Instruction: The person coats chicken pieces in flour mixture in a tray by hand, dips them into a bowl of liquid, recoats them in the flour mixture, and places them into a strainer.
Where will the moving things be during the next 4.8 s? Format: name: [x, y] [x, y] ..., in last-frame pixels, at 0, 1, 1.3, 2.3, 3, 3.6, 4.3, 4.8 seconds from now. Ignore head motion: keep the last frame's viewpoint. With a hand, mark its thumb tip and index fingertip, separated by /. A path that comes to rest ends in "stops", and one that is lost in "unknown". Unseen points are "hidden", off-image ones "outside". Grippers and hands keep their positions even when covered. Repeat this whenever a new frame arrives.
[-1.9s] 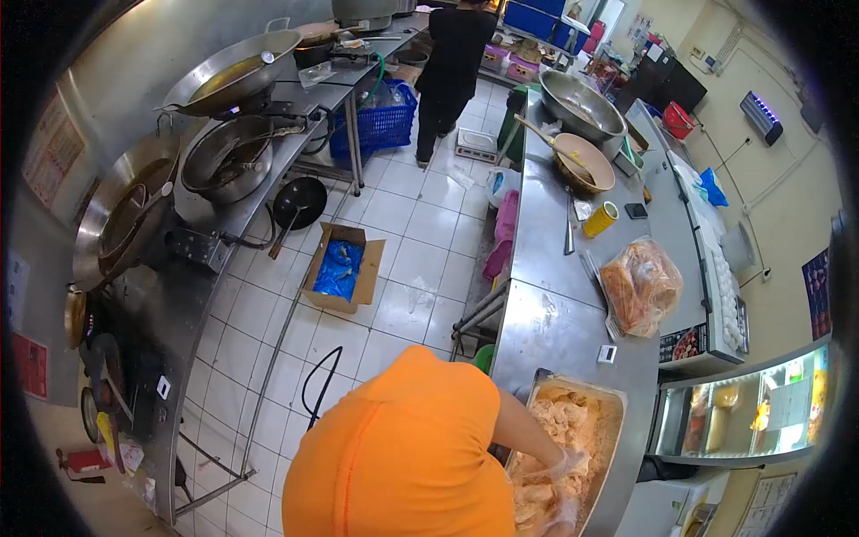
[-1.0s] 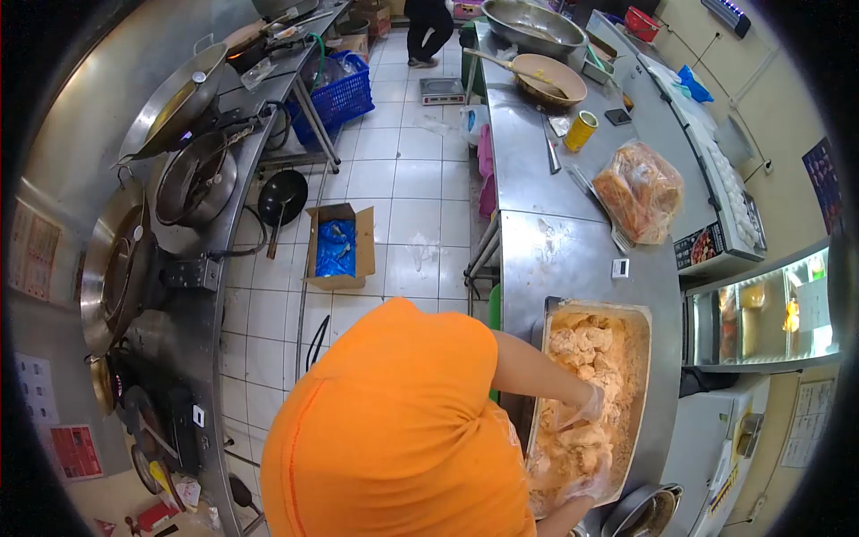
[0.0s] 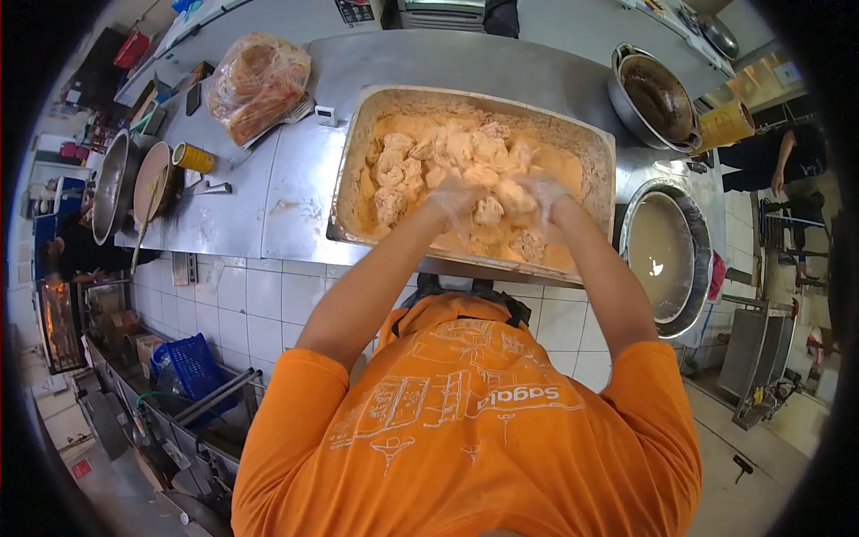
heap of floured chicken pieces: [470, 188] [467, 181] [469, 185] [453, 188] [457, 181] [431, 183] [457, 181] [471, 179]
left hand: [483, 201]/[477, 197] [490, 167]/[469, 155] [470, 176]/[454, 158] [455, 147]/[447, 128] [450, 188]/[425, 183] [410, 170]/[397, 159] [428, 183]/[399, 138] [440, 185]/[440, 141]
right hand: [507, 189]/[519, 177] [475, 131]/[484, 133] [495, 147]/[492, 147] [482, 157]/[483, 155] [467, 180]/[477, 188] [477, 180]/[492, 162] [516, 175]/[523, 194] [500, 191]/[503, 178]

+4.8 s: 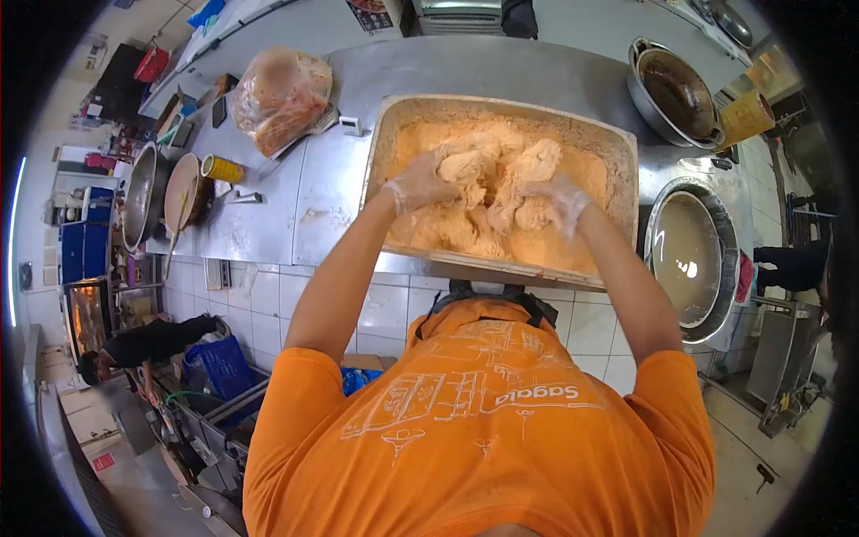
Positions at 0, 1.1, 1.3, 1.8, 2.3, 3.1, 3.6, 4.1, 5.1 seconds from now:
bunch of chicken pieces: hidden hidden [548, 151] [537, 155] [573, 157] [572, 168] [560, 169] [541, 185] [571, 181]
heap of floured chicken pieces: [494, 185] [501, 181] [460, 196] [453, 179] [460, 186] [482, 181] [470, 179] [464, 188] [464, 188]
left hand: [462, 193]/[461, 149] [499, 191]/[495, 137] [470, 182]/[479, 140] [515, 206]/[511, 180] [542, 234]/[538, 209] [540, 197]/[534, 180] [511, 181]/[484, 169] [466, 225]/[449, 180] [424, 232]/[421, 197]
right hand: [522, 196]/[527, 182] [526, 160]/[527, 165] [542, 168]/[551, 159] [549, 182]/[545, 154] [594, 173]/[594, 157] [584, 176]/[585, 160] [573, 174]/[574, 157] [561, 183]/[561, 174] [562, 165]/[571, 152]

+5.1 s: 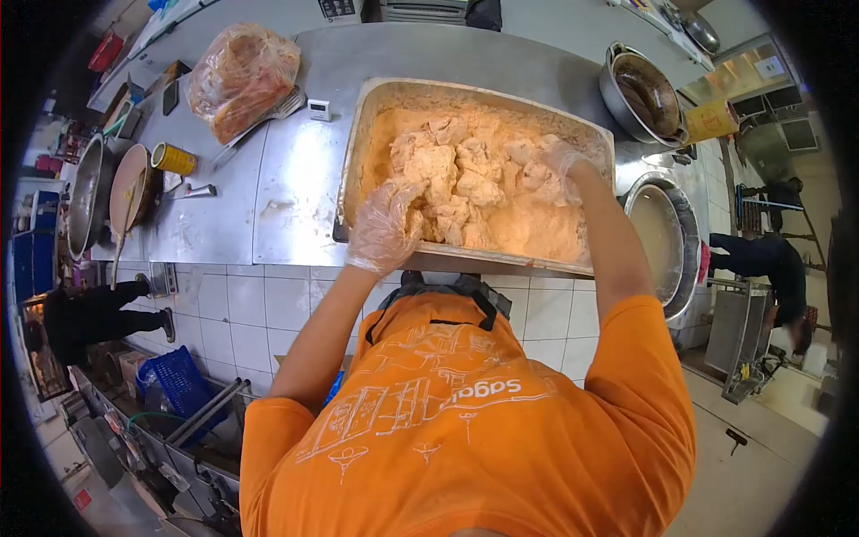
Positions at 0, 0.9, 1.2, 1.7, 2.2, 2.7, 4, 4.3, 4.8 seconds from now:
bunch of chicken pieces: [541, 172] [558, 178] [562, 169] [648, 176] [641, 251] [636, 236] stops
left hand: [415, 222]/[415, 185] [450, 236]/[451, 221] [546, 275]/[530, 255] [572, 277]/[553, 262] [575, 278]/[553, 258] stops
right hand: [537, 157]/[545, 145] [565, 171]/[571, 158] [562, 166]/[568, 153] [671, 168]/[665, 163] [660, 235]/[658, 224] [664, 216]/[662, 211] [658, 229]/[658, 224] [647, 205]/[646, 201] [647, 206]/[645, 206]

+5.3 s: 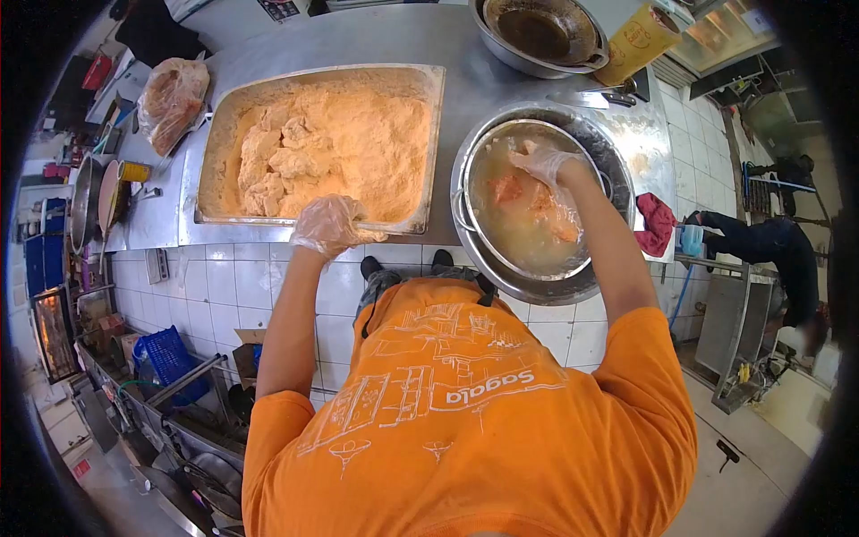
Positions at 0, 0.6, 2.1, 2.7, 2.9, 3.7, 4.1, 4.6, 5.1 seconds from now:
bunch of chicken pieces: [513, 188] [514, 187] [529, 232] [542, 212] [556, 216] [386, 156] stops
single chicken piece: [564, 227] [564, 227] [564, 227] [564, 227] [564, 227] [564, 227] [547, 205] [577, 221] [554, 209]
left hand: [377, 236]/[359, 217] [378, 238]/[356, 214] [372, 233]/[355, 216] [375, 235]/[356, 215] [375, 239]/[357, 211] [300, 196]/[292, 174] [300, 194]/[283, 176] [299, 192]/[288, 178] [280, 184]/[268, 161]
right hand: [511, 155]/[524, 146] [509, 179]/[512, 158] [541, 228]/[534, 214] [563, 216]/[562, 205] [563, 207]/[561, 199] [519, 133]/[526, 123] [542, 213]/[543, 199] [585, 212]/[592, 207] [573, 196]/[580, 191]

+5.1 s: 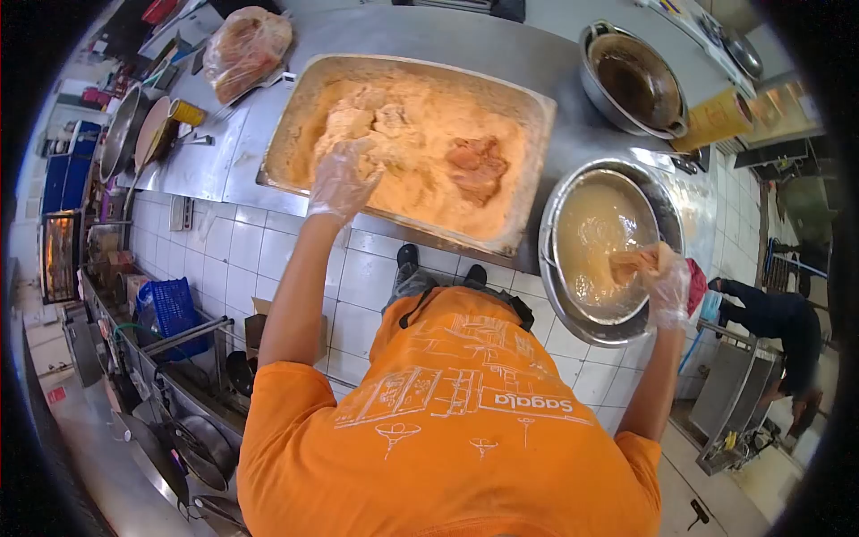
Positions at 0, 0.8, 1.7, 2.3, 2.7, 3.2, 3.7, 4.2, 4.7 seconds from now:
single chicken piece: [632, 264] [430, 103] hidden hidden hidden hidden hidden hidden hidden
heap of floured chicken pieces: [372, 137] [348, 134] [346, 141] [340, 152] [350, 166] stops
handful of floured chicken pieces: hidden hidden hidden [369, 93] [390, 89] [414, 116] [644, 261] [638, 263] [615, 242]
handful of floured chicken pieces: hidden hidden hidden [309, 105] [305, 86] [326, 89] [485, 99] [613, 233] [598, 217]
left hand: [377, 169]/[368, 142] [320, 138]/[330, 125] [309, 126]/[328, 114] [294, 106]/[305, 94] [298, 94]/[303, 79] [337, 97]/[340, 84] [492, 99]/[500, 88] [622, 224]/[626, 220] [404, 106]/[402, 85]
right hand: [647, 256]/[653, 253] [459, 109]/[476, 108] [384, 145]/[393, 118] [358, 101]/[364, 91] [370, 94]/[377, 91] [388, 109]/[401, 101] [641, 238]/[645, 230] [649, 257]/[650, 244] [635, 191]/[632, 183]

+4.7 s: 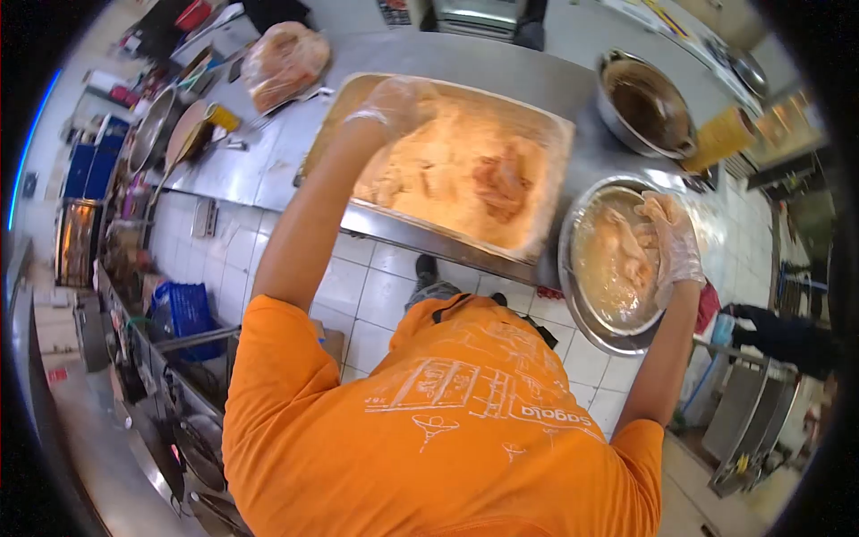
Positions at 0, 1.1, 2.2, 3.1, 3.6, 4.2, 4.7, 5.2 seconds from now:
heap of floured chicken pieces: [385, 177] [372, 167] [418, 138] [590, 207] [626, 282] [618, 261] stops
floured chicken piece: hidden hidden [419, 121] [421, 124] [634, 245] [609, 250] hidden hidden
left hand: [441, 119]/[439, 101] [352, 180]/[364, 163] [422, 140]/[430, 121] [440, 126]/[436, 112] [636, 252]/[634, 240] [531, 153]/[532, 141] [362, 182]/[371, 153] [360, 181]/[364, 175]
right hand: [646, 201]/[644, 195] [445, 148]/[446, 135] [444, 138]/[451, 125] [593, 214]/[602, 202] [642, 288]/[646, 272] [651, 245]/[656, 240] [393, 163]/[404, 147] [417, 158]/[446, 143]

